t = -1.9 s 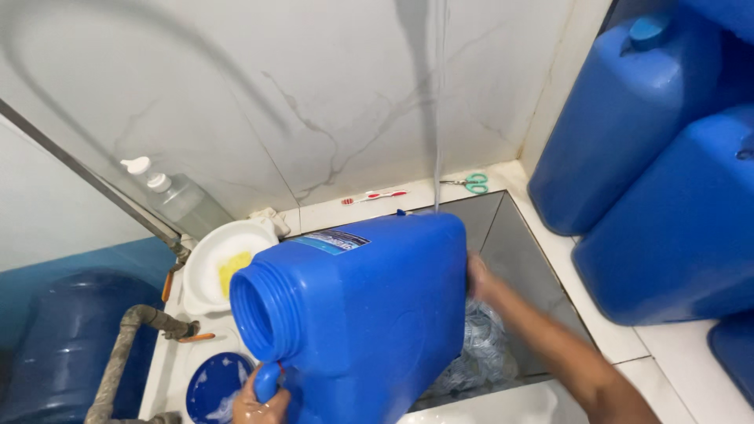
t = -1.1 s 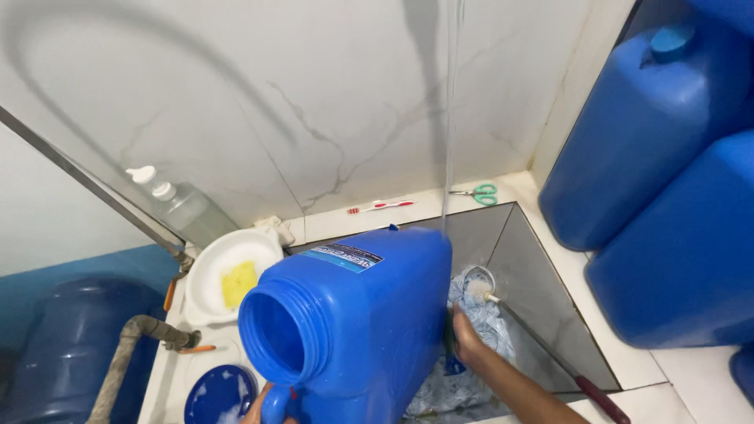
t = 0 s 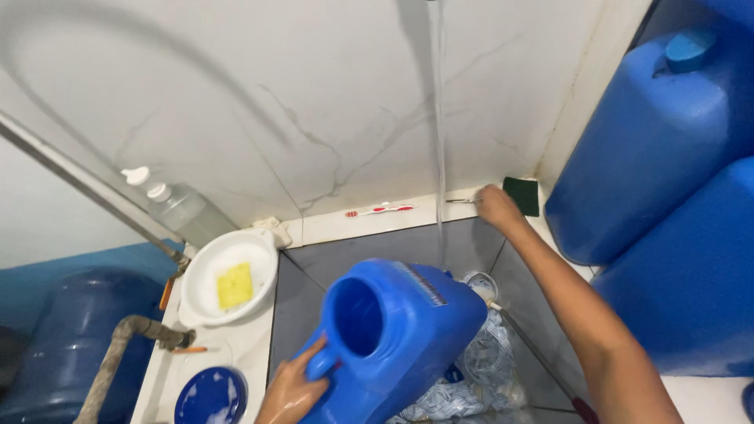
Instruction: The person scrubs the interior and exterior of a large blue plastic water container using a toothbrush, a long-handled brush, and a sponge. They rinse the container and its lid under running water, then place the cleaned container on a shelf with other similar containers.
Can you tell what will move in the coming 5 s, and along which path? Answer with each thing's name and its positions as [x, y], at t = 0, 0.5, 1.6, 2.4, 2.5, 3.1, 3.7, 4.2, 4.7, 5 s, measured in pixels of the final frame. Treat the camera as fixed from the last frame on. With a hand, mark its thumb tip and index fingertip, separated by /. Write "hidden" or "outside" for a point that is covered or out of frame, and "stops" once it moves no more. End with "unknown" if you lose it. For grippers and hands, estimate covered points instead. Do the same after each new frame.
blue plastic water container: [395, 336] [423, 328] [462, 355] [472, 371] stops
large dark blue lid: [211, 398] [211, 398] [200, 367] [426, 251] [429, 263] [426, 264] [411, 248] [424, 234] [443, 236] [423, 241]
small dark blue cap: hidden hidden hidden [223, 400] [223, 400] [223, 400] [223, 400] [223, 400] [223, 400] [235, 384]
left hand: [320, 382]/[324, 338] [423, 275]/[423, 264] [254, 370]/[211, 325] [405, 233]/[422, 244] [407, 235]/[413, 244] [436, 239]/[437, 236] [425, 274]/[426, 266] [437, 260]/[439, 247] [341, 303]/[338, 286] [253, 371]/[242, 362]
right hand: [482, 206]/[480, 204] [427, 225]/[421, 231] [478, 333]/[476, 321] [432, 214]/[426, 224] [433, 213]/[428, 225] [433, 212]/[427, 224] [435, 215]/[430, 226] [445, 242]/[432, 227] [450, 267]/[432, 253] [434, 269]/[417, 257]

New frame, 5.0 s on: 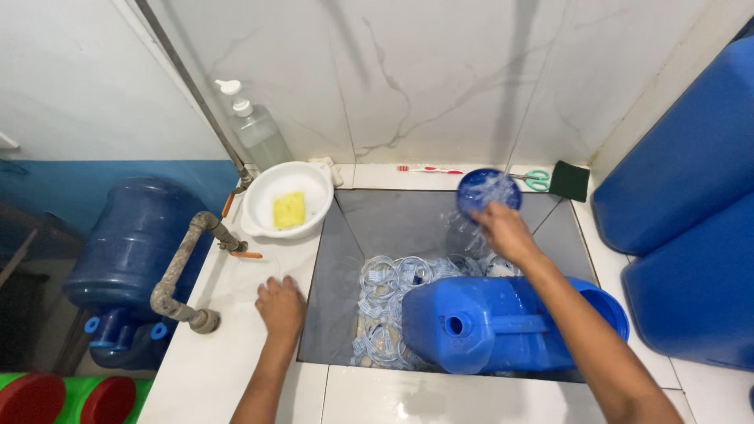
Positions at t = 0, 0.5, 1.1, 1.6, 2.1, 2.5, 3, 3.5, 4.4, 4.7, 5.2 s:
large dark blue lid: [488, 194] [486, 193] [525, 189] [555, 209] [490, 208] [488, 193] [488, 193] [495, 194] [497, 195] [496, 193] [491, 190]
small dark blue cap: [288, 291] [307, 273] [489, 213] [498, 198] hidden hidden hidden hidden [456, 324] [454, 321] [444, 321]
left hand: [296, 289]/[288, 280] [313, 271]/[310, 264] [488, 203]/[492, 194] [494, 197]/[498, 190] [452, 242]/[453, 233] [461, 322]/[434, 324] [463, 342]/[471, 310] [465, 325]/[439, 305] [464, 315]/[438, 308] [465, 336]/[444, 304] [488, 336]/[496, 316]
right hand: [484, 230]/[469, 217] [491, 228]/[475, 213] [543, 192]/[540, 184] [581, 200]/[572, 196] [485, 236]/[475, 222] [486, 231]/[471, 221] [493, 229]/[477, 216] [495, 233]/[479, 221] stops

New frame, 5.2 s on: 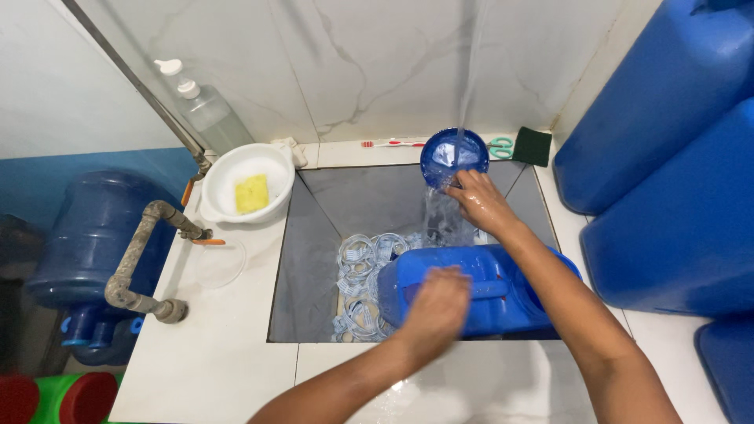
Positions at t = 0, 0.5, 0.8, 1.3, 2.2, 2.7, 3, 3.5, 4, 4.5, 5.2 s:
blue plastic water container: [477, 291] [473, 262] [445, 262] [444, 262] [412, 256] [408, 260] [419, 251] [453, 254] [385, 258] [213, 354] outside
large dark blue lid: [454, 159] [459, 149] [496, 154] [493, 234] [460, 206] [397, 187] [428, 165] [503, 206] [405, 222] [32, 396] outside
small dark blue cap: [411, 293] [390, 233] [379, 204] [369, 243] [348, 266] [360, 249] [367, 240] [378, 224] [286, 284] outside outside
left hand: [455, 305]/[461, 284] [475, 219]/[473, 208] [435, 234]/[434, 222] [431, 249]/[427, 243] [407, 247]/[402, 245] [382, 239]/[369, 239] [412, 212]/[397, 207] [447, 228]/[439, 211] [355, 256]/[349, 248] outside/[107, 421] outside
right hand: [464, 202]/[446, 191] [468, 185]/[458, 171] [517, 141]/[511, 146] [492, 226]/[488, 201] [485, 217]/[504, 204] [457, 153]/[446, 159] [459, 150]/[451, 157] [458, 148]/[455, 156] [459, 163]/[455, 169] [419, 160]/[414, 168] [207, 414]/[212, 421]

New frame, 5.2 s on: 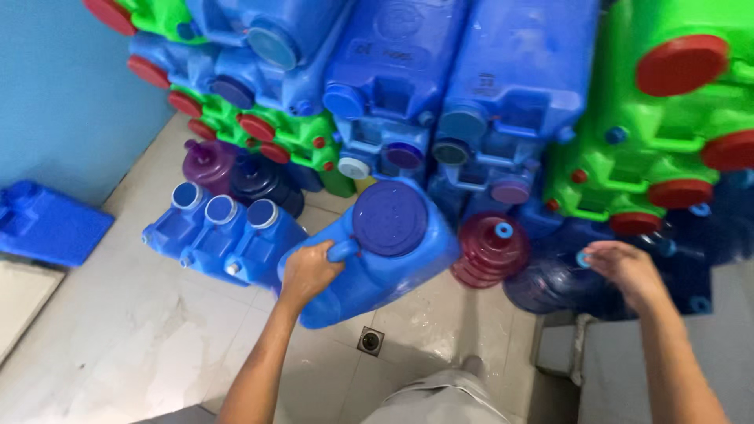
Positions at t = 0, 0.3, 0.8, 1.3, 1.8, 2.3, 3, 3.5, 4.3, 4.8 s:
blue plastic water container: [368, 257] [321, 257] [353, 241] [359, 235] [359, 235] hidden hidden hidden hidden hidden
large dark blue lid: [390, 218] [337, 213] [358, 202] [367, 198] [367, 198] hidden hidden hidden hidden hidden
small dark blue cap: [347, 313] [282, 301] [308, 277] [332, 254] [332, 254] hidden hidden hidden hidden hidden
blue plastic water container: [265, 250] [265, 250] [265, 250] [232, 243] [258, 264] [290, 213] outside outside outside outside
large dark blue lid: [262, 213] [262, 213] [262, 213] [238, 209] [269, 225] [332, 188] hidden outside outside outside
small cream cap: [233, 269] [233, 269] [233, 269] [193, 261] [214, 288] [174, 186] outside outside outside outside
small plastic cap seal: hidden hidden [201, 291] [208, 279] [232, 301] [209, 197] outside outside outside outside
white plastic lid seal ring: [262, 216] [262, 216] [262, 216] [240, 210] [270, 227] [332, 192] hidden outside outside outside
left hand: [341, 262]/[335, 251] [324, 266]/[314, 262] [367, 250]/[358, 241] [266, 254]/[253, 237] [270, 272]/[267, 264] [303, 221]/[306, 205] outside outside outside outside
right hand: [609, 248]/[596, 249] [490, 257]/[479, 251] [448, 277]/[444, 278] [394, 267]/[390, 274] [382, 290]/[381, 292] [481, 285]/[480, 281] outside outside outside outside

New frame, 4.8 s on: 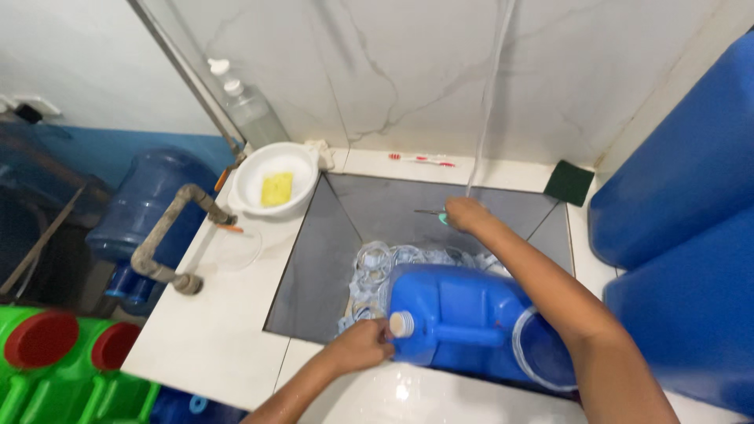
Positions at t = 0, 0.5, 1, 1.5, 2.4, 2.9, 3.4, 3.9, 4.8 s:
blue plastic water container: [477, 327] [477, 327] [477, 327] [477, 327] [477, 327] [477, 327] [477, 327] [484, 315] [379, 308]
large dark blue lid: [545, 350] [545, 350] [545, 350] [545, 350] [545, 350] [545, 350] [545, 350] [525, 343] [316, 321]
small cream cap: [402, 324] [376, 308] [321, 282] [312, 271] [287, 274] [300, 272] [307, 261] [249, 273] [249, 273]
mint-handled scissors: [442, 214] [407, 241] [343, 320] [332, 308] [305, 269] [352, 244] [472, 197] [579, 288] [326, 249]
small plastic cap seal: [404, 324] [377, 306] [323, 280] [320, 270] [294, 270] [320, 265] [442, 232] hidden hidden
white plastic lid seal ring: [542, 350] [542, 350] [542, 350] [542, 350] [542, 350] [542, 350] [542, 350] [519, 343] [316, 324]
left hand: [395, 353]/[389, 337] [389, 315]/[378, 303] [343, 289]/[346, 265] [337, 278]/[344, 262] [316, 277]/[321, 259] [330, 276]/[325, 261] [314, 248]/[319, 248] [291, 252]/[293, 250] [335, 306]/[335, 298]
right hand: [450, 217]/[456, 213] [408, 255]/[425, 255] [348, 314]/[353, 338] [341, 304]/[343, 328] [317, 276]/[317, 264] [353, 251]/[357, 242] [464, 209]/[472, 209] [558, 289]/[582, 289] [324, 252]/[328, 256]

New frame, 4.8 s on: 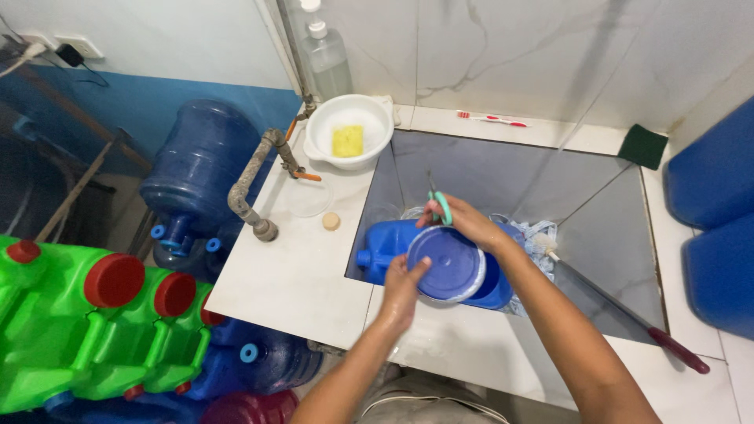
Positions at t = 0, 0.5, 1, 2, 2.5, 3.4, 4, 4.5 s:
large dark blue lid: [445, 264] [435, 229] [486, 236] [500, 166] [490, 171] [400, 196] [373, 175] [414, 194]
mint-handled scissors: [438, 200] [462, 247] [518, 217] [575, 190] [580, 152] [552, 130] stops
red and white toothbrush: [492, 119] [492, 119] [492, 119] [492, 119] [492, 119] [485, 135] [386, 132] [437, 161]
white plastic lid seal ring: [445, 266] [435, 216] [488, 215] hidden hidden hidden hidden hidden
left hand: [428, 259]/[422, 253] [429, 214]/[426, 202] [484, 225]/[482, 209] [480, 184]/[473, 173] [468, 177]/[472, 169] [400, 199]/[397, 189] [381, 191]/[388, 180] [407, 197]/[421, 188]
right hand: [433, 204]/[428, 210] [472, 239]/[458, 271] [509, 231]/[519, 206] [571, 198]/[582, 195] [563, 172]/[558, 172] [494, 138]/[496, 136] [410, 143]/[406, 140] [473, 182]/[451, 166]

